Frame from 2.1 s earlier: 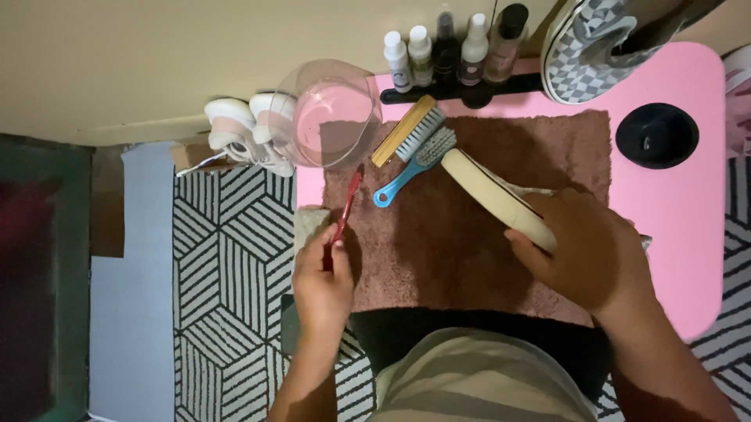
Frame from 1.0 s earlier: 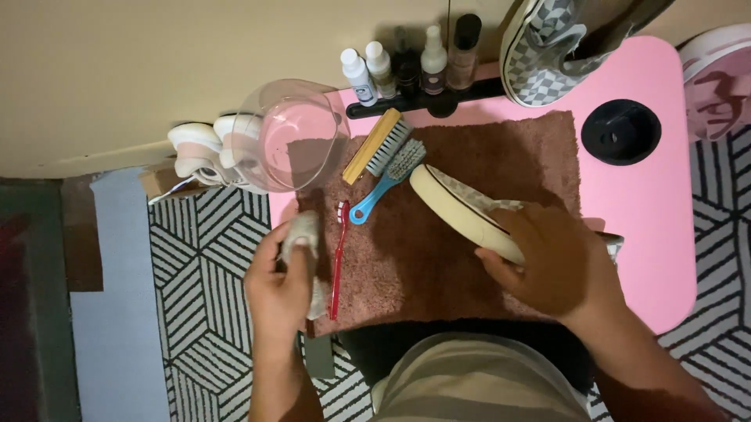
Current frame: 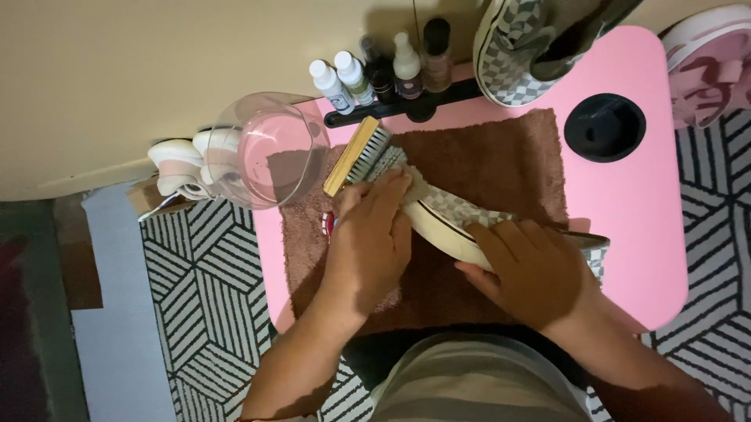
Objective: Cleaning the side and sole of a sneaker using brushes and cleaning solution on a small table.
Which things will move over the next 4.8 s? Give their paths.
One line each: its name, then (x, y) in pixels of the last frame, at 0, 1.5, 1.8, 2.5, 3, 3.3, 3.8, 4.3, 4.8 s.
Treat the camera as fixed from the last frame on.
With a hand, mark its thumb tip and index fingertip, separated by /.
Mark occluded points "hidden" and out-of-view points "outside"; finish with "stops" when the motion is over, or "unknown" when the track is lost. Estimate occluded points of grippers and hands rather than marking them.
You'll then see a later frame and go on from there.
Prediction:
checkered slip-on sneaker: (475, 232) (470, 242) (468, 240) (465, 247) (617, 287) (528, 273) (476, 239) (481, 231) (479, 227)
small grey cloth: (405, 193) (379, 255) (408, 274) (284, 268) (281, 284) stops
left hand: (399, 210)/(410, 178) (379, 258)/(388, 226) (391, 278)/(405, 244) (292, 292)/(276, 263) (372, 298)/(371, 253) (343, 280)/(386, 239) (365, 227)/(349, 194) (376, 181)/(383, 160) (376, 189)/(380, 163)
right hand: (464, 262)/(474, 230) (460, 265)/(476, 234) (460, 267)/(469, 233) (432, 253)/(444, 215) (657, 359)/(689, 285) (591, 301)/(571, 261) (545, 271)/(589, 234) (548, 288)/(567, 262) (545, 289)/(579, 256)

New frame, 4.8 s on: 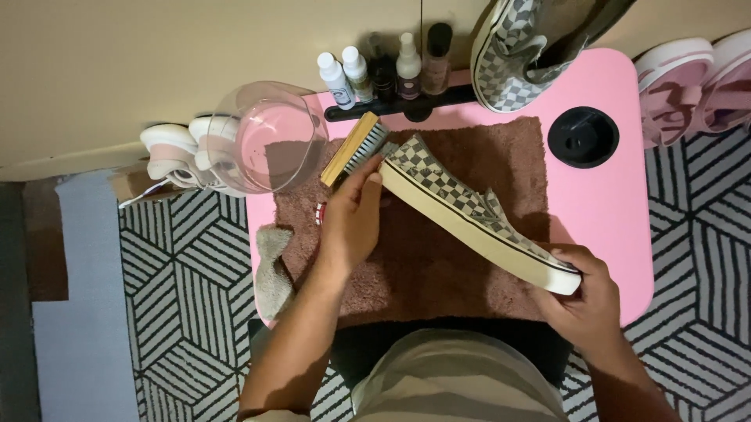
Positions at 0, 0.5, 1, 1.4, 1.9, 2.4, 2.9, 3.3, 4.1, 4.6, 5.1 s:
checkered slip-on sneaker: (472, 219) (472, 228) (458, 222) (442, 207) (440, 201) (438, 201) (438, 205) (440, 206) (445, 203) (441, 202) (436, 202)
red toothbrush: (319, 217) (319, 217) (319, 217) (319, 217) (306, 249) (224, 235) (213, 176) (219, 171) (202, 206) (332, 219) (350, 221)
left hand: (377, 176)/(380, 154) (383, 196)/(383, 171) (369, 208)/(358, 180) (308, 262)/(298, 254) (320, 277)/(313, 274) (237, 258)/(248, 263) (213, 196)/(215, 187) (220, 185)/(220, 183) (204, 230)/(201, 218) (342, 255)/(349, 225) (358, 260)/(361, 228)
right hand: (529, 284)/(561, 251) (528, 287)/(550, 264) (467, 252)/(446, 237) (462, 241)/(431, 220) (458, 250)/(435, 218) (461, 248)/(433, 220) (460, 252)/(431, 222) (459, 253)/(431, 221) (464, 258)/(438, 222) (457, 258)/(436, 221) (450, 258)/(432, 220)

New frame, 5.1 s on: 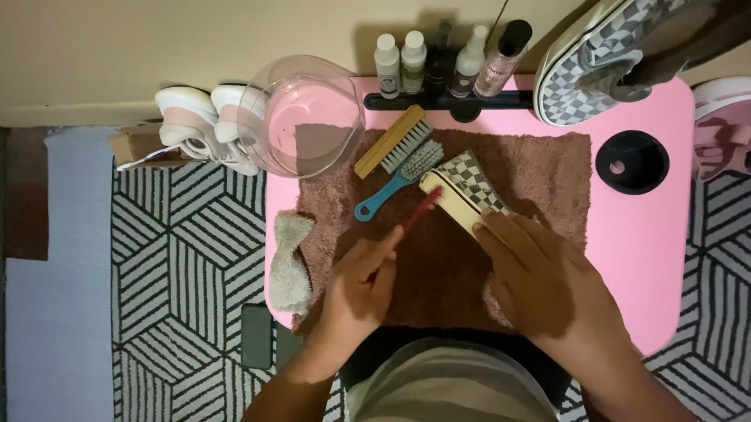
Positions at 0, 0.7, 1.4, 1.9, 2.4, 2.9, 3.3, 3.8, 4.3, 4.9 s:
red toothbrush: (407, 225) (396, 212) (405, 212) (402, 206) (403, 204) (413, 214) (403, 201) (411, 211) (400, 208) (401, 220)
left hand: (388, 262)/(397, 229) (379, 252)/(388, 220) (381, 251)/(394, 220) (378, 246)/(391, 219) (380, 244)/(393, 215) (381, 250)/(401, 225) (384, 243)/(394, 214) (387, 252)/(401, 223) (383, 245)/(392, 218) (389, 259)/(393, 229)

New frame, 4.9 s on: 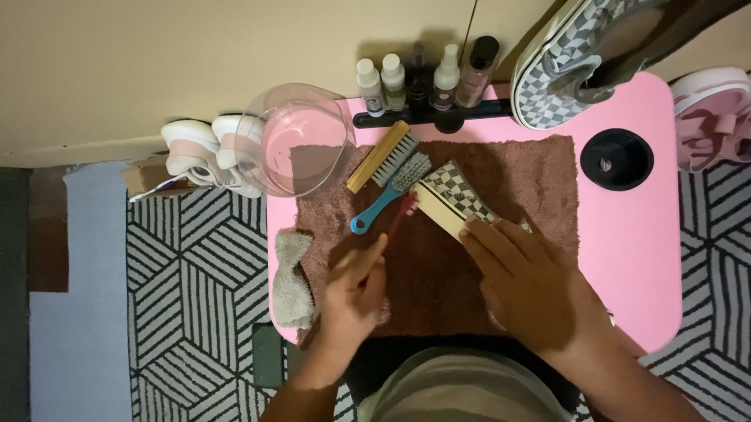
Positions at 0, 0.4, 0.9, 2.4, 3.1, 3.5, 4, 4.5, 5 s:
red toothbrush: (392, 229) (398, 233) (392, 233) (398, 227) (392, 217) (397, 223) (386, 213) (390, 213) (404, 226)
left hand: (384, 268)/(384, 238) (386, 270)/(391, 241) (382, 273)/(384, 243) (374, 261)/(389, 236) (371, 252)/(384, 225) (373, 259)/(387, 231) (371, 249)/(378, 221) (375, 248)/(384, 223) (380, 257)/(394, 234)

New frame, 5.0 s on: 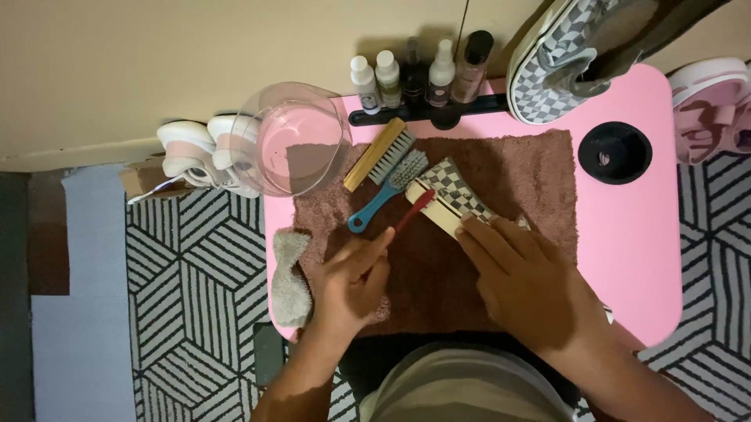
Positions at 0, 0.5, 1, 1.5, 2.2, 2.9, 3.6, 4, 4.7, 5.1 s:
red toothbrush: (400, 224) (392, 222) (388, 225) (405, 244) (395, 234) (388, 220) (405, 231) (399, 228) (384, 213) (397, 224)
left hand: (377, 256)/(390, 233) (370, 255)/(387, 234) (376, 258)/(376, 234) (387, 275)/(393, 253) (383, 262)/(389, 247) (370, 255)/(377, 229) (376, 259)/(388, 239) (378, 257)/(389, 268) (372, 248)/(379, 224) (378, 259)/(388, 235)

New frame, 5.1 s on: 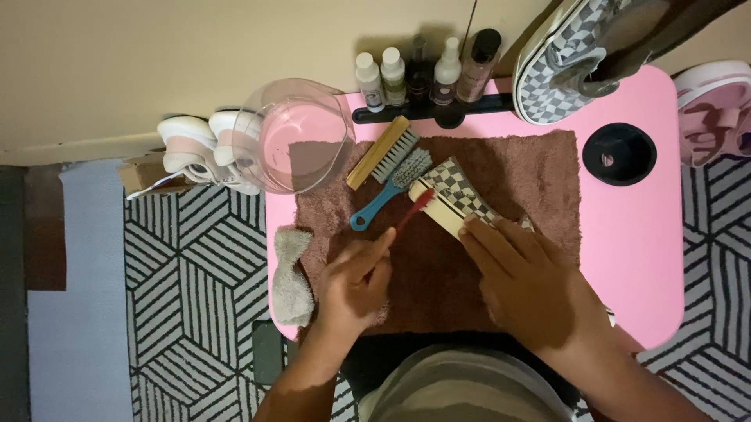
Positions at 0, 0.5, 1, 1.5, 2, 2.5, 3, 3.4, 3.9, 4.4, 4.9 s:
red toothbrush: (400, 224) (391, 221) (394, 225) (396, 227) (390, 225) (395, 233) (394, 228) (393, 224) (412, 238) (403, 227) (397, 226)
left hand: (380, 259)/(391, 234) (372, 255)/(381, 230) (374, 261)/(387, 233) (375, 260)/(390, 243) (375, 258)/(381, 234) (380, 266)/(387, 242) (381, 262)/(387, 236) (380, 259)/(384, 234) (396, 267)/(399, 247) (392, 260)/(392, 237) (377, 256)/(389, 235)

